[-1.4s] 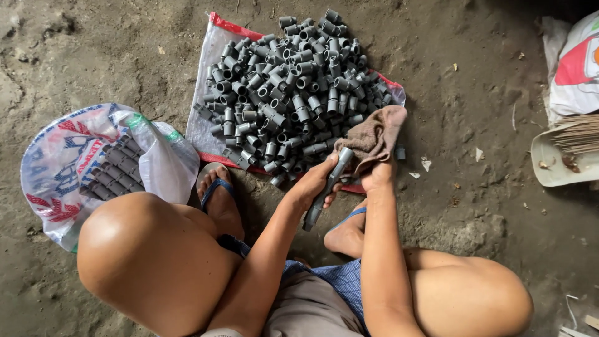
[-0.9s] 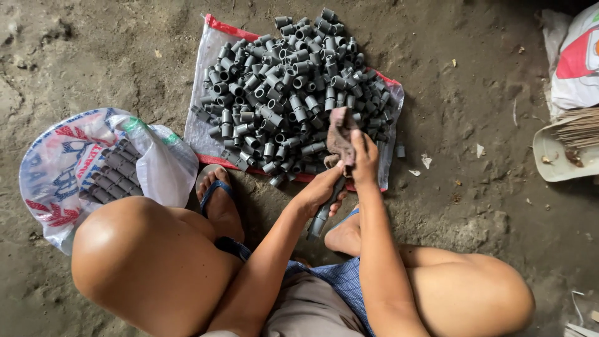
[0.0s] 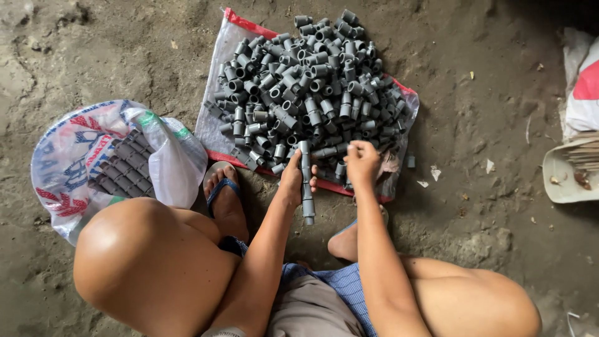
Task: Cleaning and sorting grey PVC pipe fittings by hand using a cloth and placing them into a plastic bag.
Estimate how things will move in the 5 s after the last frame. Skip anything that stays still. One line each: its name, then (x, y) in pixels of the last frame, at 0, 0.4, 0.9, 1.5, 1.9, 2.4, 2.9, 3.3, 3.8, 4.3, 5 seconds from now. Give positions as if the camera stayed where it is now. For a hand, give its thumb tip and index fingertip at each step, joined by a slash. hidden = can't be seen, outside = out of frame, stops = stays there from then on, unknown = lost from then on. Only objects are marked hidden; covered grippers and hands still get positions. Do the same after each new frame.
stack of joined grey PVC fittings: (306, 183) (294, 175) (300, 182) (323, 199) (296, 176) (275, 141) outside (101, 180) (141, 192) (159, 175) (145, 180)
small grey PVC fitting: (314, 116) (310, 112) (326, 139) (367, 161) hidden hidden hidden hidden hidden hidden hidden
left hand: (299, 149)/(313, 158) (285, 146)/(302, 149) (307, 148)/(320, 169) (333, 170)/(342, 182) (278, 148)/(296, 146) (244, 113)/(259, 97) outside (95, 153)/(101, 150) (126, 173)/(136, 176) (130, 163)/(126, 155) (125, 164)/(107, 156)
right hand: (351, 146)/(351, 144) (307, 120)/(319, 103) (334, 138)/(330, 125) (373, 154)/(367, 151) (352, 149)/(346, 144) (305, 167)/(298, 144) (108, 233)/(83, 183) (82, 210)/(69, 183) (120, 184)/(120, 168) (287, 153)/(285, 146) (374, 157)/(370, 147)

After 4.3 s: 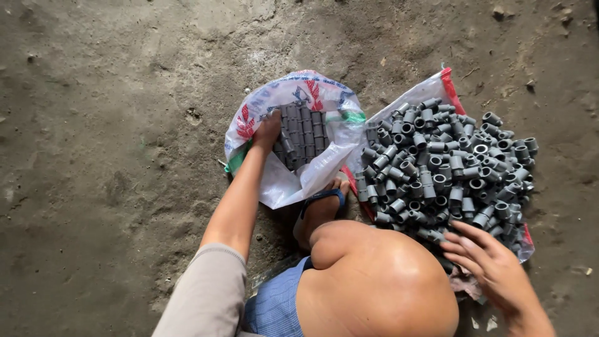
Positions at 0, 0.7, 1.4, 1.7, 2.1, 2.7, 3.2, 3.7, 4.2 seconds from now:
stack of joined grey PVC fittings: (285, 142) (283, 142) (281, 140) (282, 142) (280, 121) hidden hidden hidden hidden
left hand: (274, 118)/(277, 110) (281, 121)/(272, 104) (279, 115)/(287, 110) (281, 111)/(294, 106) (288, 157)/(303, 140) (299, 168)/(304, 159) (298, 168)/(305, 153) (300, 166)/(306, 145) (311, 158)/(307, 124)
right hand: (465, 239)/(454, 226) (521, 296)/(515, 281) (513, 306)/(513, 294) (507, 304)/(508, 294) (503, 311)/(505, 298) (489, 312)/(493, 300) (486, 316)/(489, 303) stops

